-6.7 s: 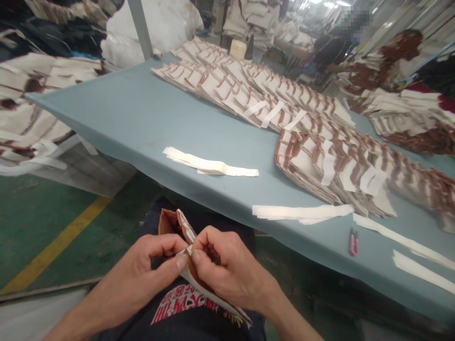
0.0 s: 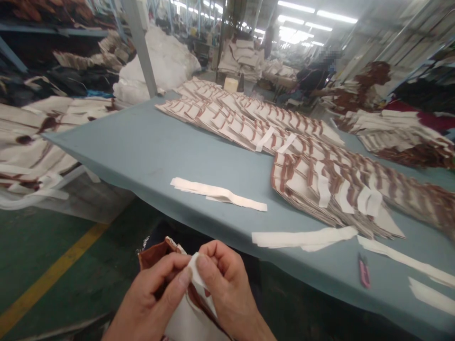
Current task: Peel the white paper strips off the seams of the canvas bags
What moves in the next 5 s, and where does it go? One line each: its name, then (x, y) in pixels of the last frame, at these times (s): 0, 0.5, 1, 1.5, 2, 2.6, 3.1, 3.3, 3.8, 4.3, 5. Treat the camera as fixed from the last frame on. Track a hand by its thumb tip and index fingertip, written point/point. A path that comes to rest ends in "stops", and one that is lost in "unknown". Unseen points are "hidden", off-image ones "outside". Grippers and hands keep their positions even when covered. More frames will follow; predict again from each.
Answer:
cream canvas bag with brown lining: (183, 305) (172, 311) (178, 304) (176, 298) (167, 299) (172, 298) (180, 316) (176, 326) (175, 333) outside (165, 318)
left hand: (195, 268)/(193, 282) (186, 304)/(176, 325) (179, 284)/(180, 307) (181, 274)/(189, 292) (170, 269)/(187, 278) (178, 275)/(185, 297) unknown
right hand: (194, 254)/(197, 271) (196, 268)/(196, 289) (195, 283)/(200, 298) (189, 280)/(190, 294) (186, 269)/(182, 281) (185, 272)/(182, 284) (175, 280)/(183, 288) (173, 288)/(178, 294) (179, 277)/(175, 263) (184, 269)/(183, 283) (173, 277)/(190, 282)

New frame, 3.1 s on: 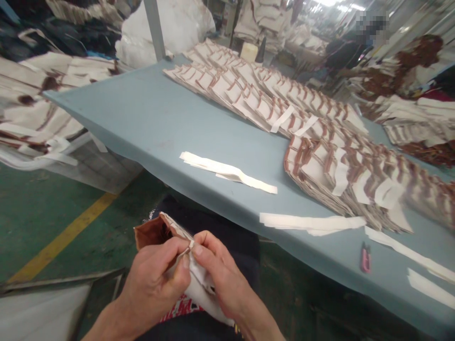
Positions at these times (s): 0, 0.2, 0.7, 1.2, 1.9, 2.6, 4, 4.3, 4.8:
cream canvas bag with brown lining: (193, 277) (191, 284) (192, 290) (182, 303) (181, 277) (169, 275) (138, 283) (140, 291) (145, 312)
right hand: (190, 245)/(195, 253) (190, 251)/(191, 257) (197, 241)/(191, 229) (199, 236)/(197, 248) (189, 241)/(204, 248) (191, 258)/(189, 269) unknown

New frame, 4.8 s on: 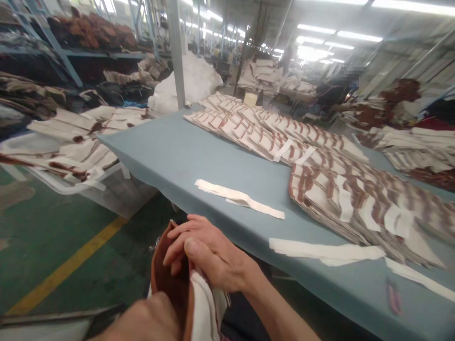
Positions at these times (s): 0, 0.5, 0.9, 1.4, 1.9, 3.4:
cream canvas bag with brown lining: (191, 298) (175, 279) (195, 306) (207, 295) stops
right hand: (190, 244)/(175, 281) (196, 268)/(204, 287) (215, 268)/(222, 287) (205, 284)/(223, 273) (216, 277)/(229, 273) (219, 259)/(229, 269)

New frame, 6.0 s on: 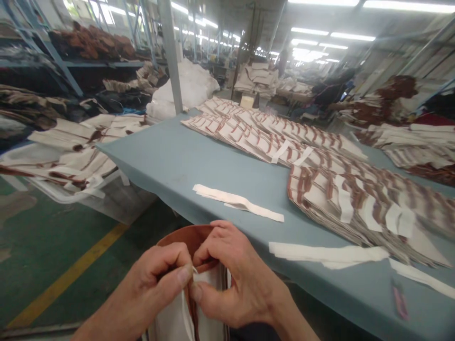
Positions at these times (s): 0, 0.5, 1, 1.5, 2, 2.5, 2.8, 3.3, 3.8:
cream canvas bag with brown lining: (188, 303) (185, 312) (195, 310) (202, 305) (198, 312) (203, 311) (201, 312) (193, 306) (198, 305)
right hand: (190, 283)/(198, 278) (194, 288)/(197, 290) (204, 274)/(217, 277) (205, 270)/(213, 278) (205, 267)/(213, 272) (196, 286)/(207, 280) (203, 280)/(206, 282) (210, 282)/(207, 293) (216, 279)/(213, 298)

